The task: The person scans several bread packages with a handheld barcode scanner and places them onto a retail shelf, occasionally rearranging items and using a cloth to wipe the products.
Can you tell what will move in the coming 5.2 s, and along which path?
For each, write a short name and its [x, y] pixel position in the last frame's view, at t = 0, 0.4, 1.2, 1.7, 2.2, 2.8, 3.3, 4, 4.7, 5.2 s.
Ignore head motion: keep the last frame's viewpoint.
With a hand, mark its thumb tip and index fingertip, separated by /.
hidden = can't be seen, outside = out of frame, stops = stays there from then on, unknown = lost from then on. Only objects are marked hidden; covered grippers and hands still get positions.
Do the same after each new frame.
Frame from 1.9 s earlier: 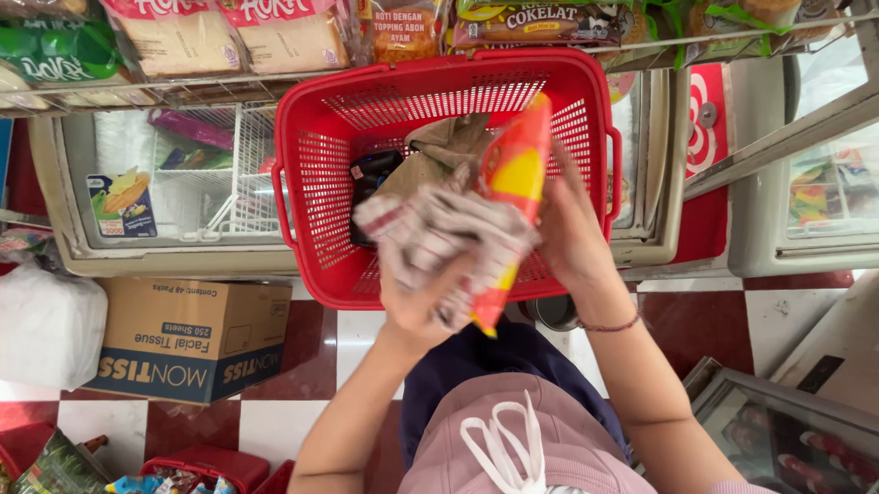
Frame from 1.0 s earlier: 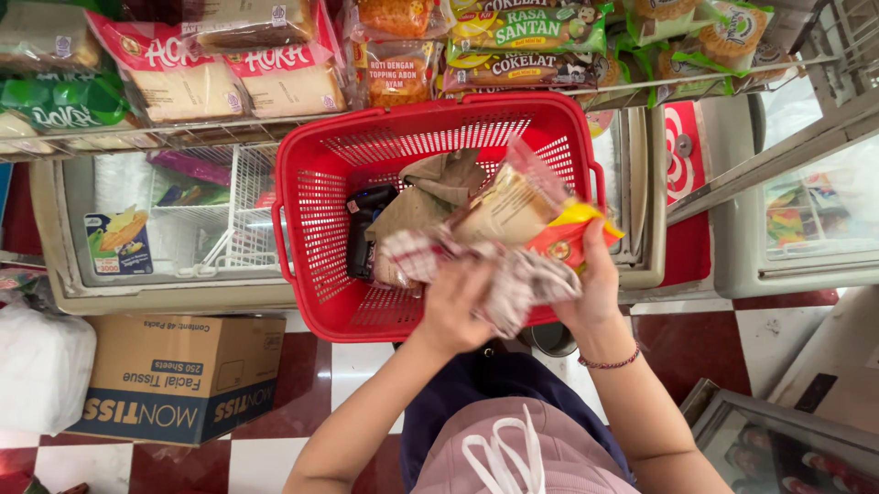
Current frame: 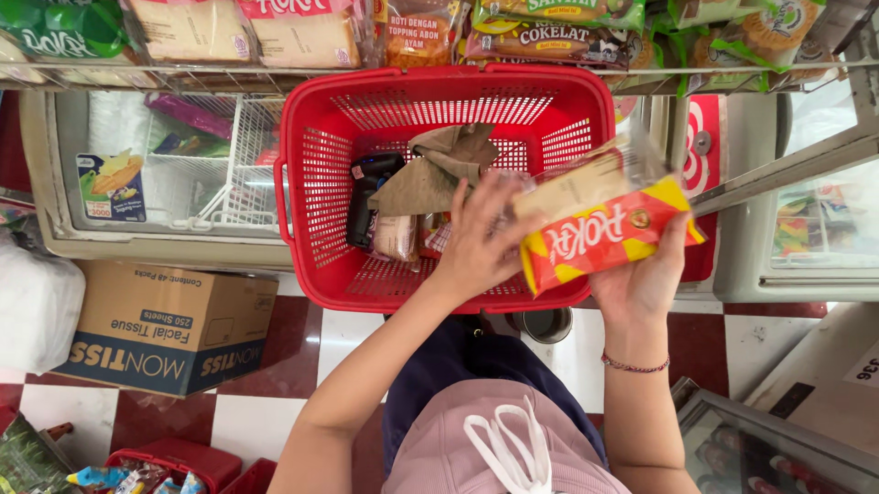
red and yellow Aoka bread package: [597, 214] [513, 222] [512, 189] [501, 188] [505, 180] [524, 181] [497, 192] [492, 196] outside outside
red and white checkered cloth: [497, 213] [489, 226] [477, 246] stops
black handheld barcode scanner: [365, 192] [365, 192] [372, 173] [379, 188] [379, 242] [374, 198] [357, 205] stops
left hand: [523, 246]/[515, 191] [448, 201]/[453, 173] [375, 200]/[348, 189] [394, 189]/[389, 190] [414, 276]/[406, 267] [405, 235]/[380, 211] [488, 251]/[461, 178] [411, 190]/[440, 168] [552, 44]/outside outside
right hand: [693, 212]/[648, 174] [556, 249]/[552, 173] [538, 220]/[534, 193] [534, 208]/[521, 188] [527, 207]/[524, 182] [537, 211]/[539, 182] [518, 234]/[530, 192] [527, 225]/[526, 191] [699, 61]/outside outside

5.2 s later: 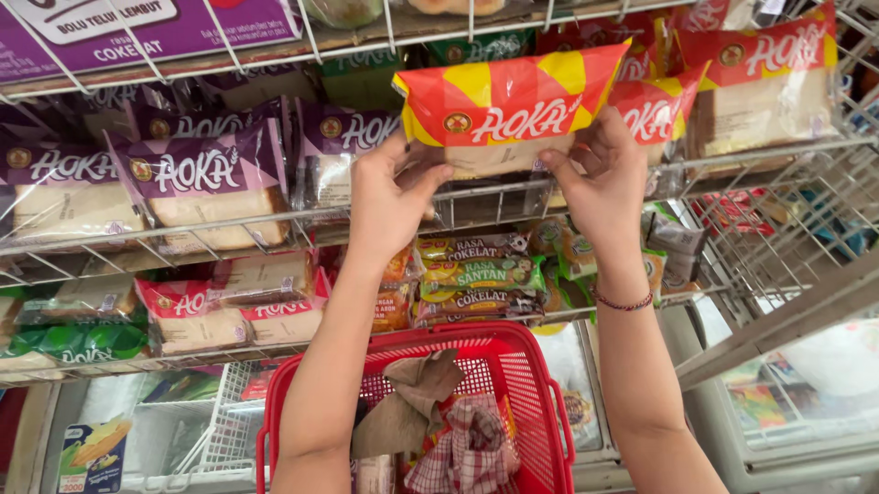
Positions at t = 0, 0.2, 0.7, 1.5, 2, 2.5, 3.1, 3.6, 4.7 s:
red and yellow Aoka bread package: [505, 118] [500, 118] [494, 118] [495, 127] [490, 136] [491, 139] hidden hidden hidden
red and white checkered cloth: [467, 446] [467, 446] [467, 446] [467, 446] [467, 446] [467, 446] [467, 446] [492, 424] [377, 350]
olive green cloth: [409, 401] [409, 401] [409, 401] [409, 401] [409, 401] [409, 401] [409, 401] [409, 401] [410, 363]
left hand: [446, 172]/[439, 139] [442, 177]/[439, 144] [442, 173]/[435, 137] [455, 168]/[443, 147] [453, 173]/[390, 62] [459, 170]/[408, 62] [446, 327]/[444, 312] [481, 426]/[473, 357] [356, 377]/[350, 337]
right hand: [543, 157]/[568, 113] [540, 161]/[564, 125] [537, 157]/[558, 122] [545, 159]/[573, 122] [543, 153]/[583, 85] [541, 161]/[577, 103] [495, 276]/[502, 259] [483, 370]/[468, 352] [438, 364]/[432, 351]

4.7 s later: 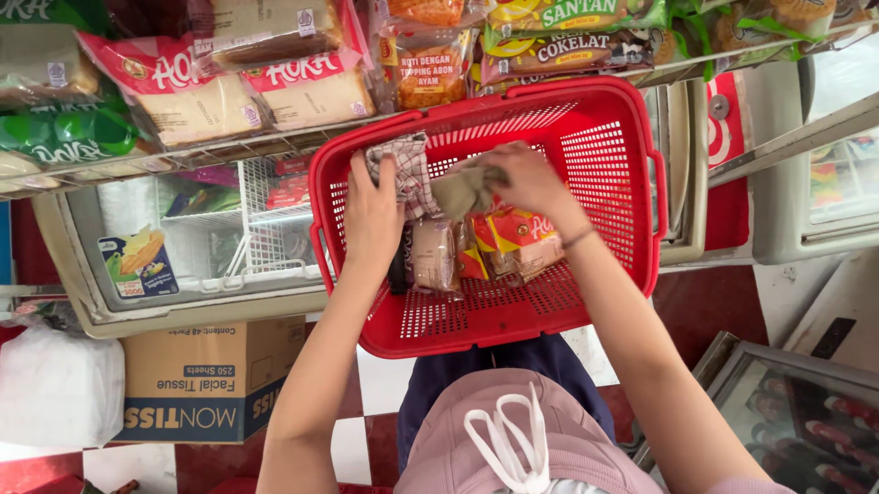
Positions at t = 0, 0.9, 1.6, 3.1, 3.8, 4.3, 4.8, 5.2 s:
red and yellow Aoka bread package: [522, 237] [532, 235] [529, 214] [626, 239] [612, 269] [607, 292] [629, 261] [594, 240]
red and white checkered cloth: [402, 172] [423, 179] stops
olive green cloth: [467, 189] [437, 191] [448, 294] [657, 471] [748, 489] [786, 451] [718, 424] [706, 334]
left hand: [396, 206]/[386, 158] [436, 196]/[421, 166] [493, 261]/[479, 187] [508, 309]/[490, 276] [599, 397]/[646, 397] [687, 371]/[661, 296] [603, 350]/[610, 324] [619, 317]/[619, 259]
right hand: [486, 188]/[476, 172] [525, 237]/[505, 202] [517, 212]/[508, 179] [736, 221]/[664, 185] [687, 240]/[641, 215] [668, 281]/[595, 265] [718, 234]/[636, 214] [628, 244]/[593, 219]

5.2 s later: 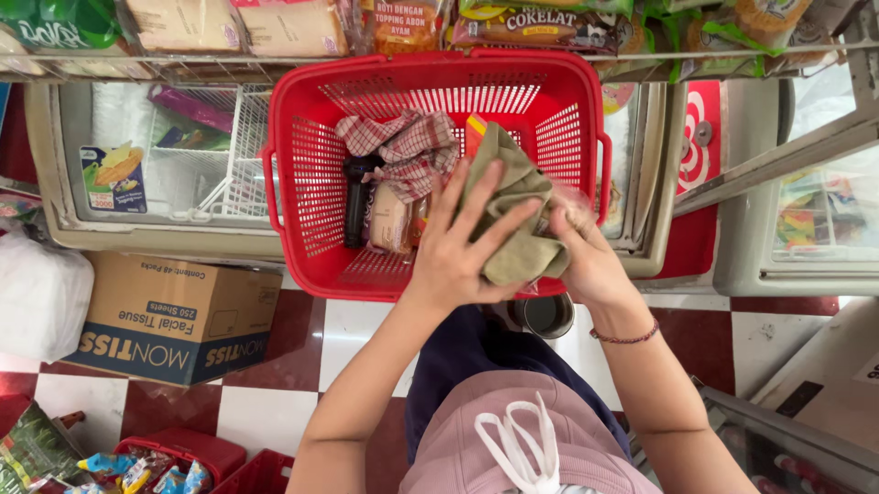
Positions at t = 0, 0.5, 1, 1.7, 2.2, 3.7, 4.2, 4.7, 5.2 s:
red and yellow Aoka bread package: [525, 203] [562, 148] [592, 136] [578, 146] [533, 172] [547, 235] [530, 225] [533, 214] [536, 190]
red and white checkered cloth: [405, 148] [405, 148] [405, 148] [427, 120] [541, 208] [487, 295] [521, 298] [529, 303] [476, 247]
olive green cloth: [511, 209] [494, 176] [475, 209] [463, 205] stops
left hand: [529, 273]/[525, 205] [500, 240]/[490, 189] [496, 232]/[470, 193] [423, 147]/[409, 100] [535, 245]/[540, 212] [492, 298]/[479, 283] [511, 325]/[514, 312] [515, 305]/[514, 300] [461, 261]/[469, 253]
right hand: [556, 213]/[531, 187] [623, 137]/[583, 124] [677, 124]/[640, 98] [653, 134]/[619, 107] [592, 183]/[557, 165] [573, 211]/[551, 191] [578, 219]/[540, 208] [601, 208]/[545, 203] [605, 164]/[553, 146]

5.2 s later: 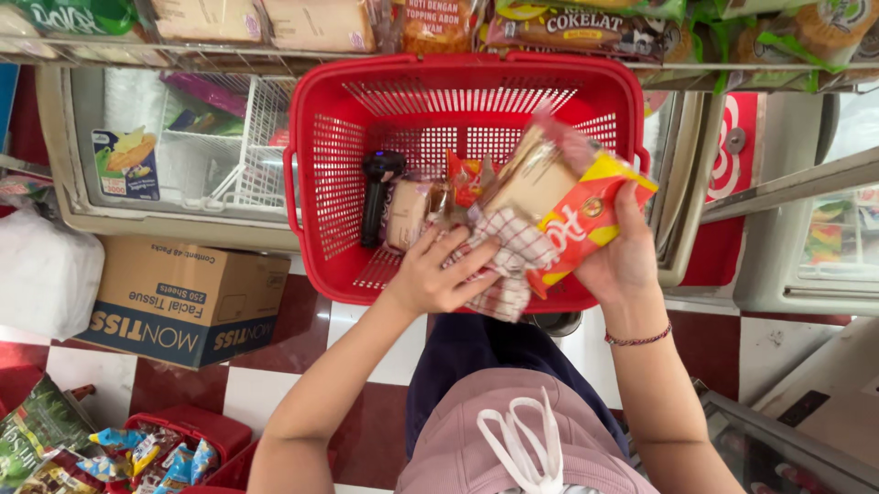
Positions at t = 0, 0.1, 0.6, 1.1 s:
red and yellow Aoka bread package: [560, 203] [571, 185] [559, 158] [491, 156]
red and white checkered cloth: [497, 258] [471, 235] [441, 147] [417, 113]
left hand: [481, 271]/[489, 264] [460, 249]/[470, 238] [456, 184]/[458, 135] [461, 181]/[453, 135]
right hand: [635, 181]/[580, 158] [654, 166]/[599, 141] [645, 154]/[592, 124] [540, 179]/[557, 124]

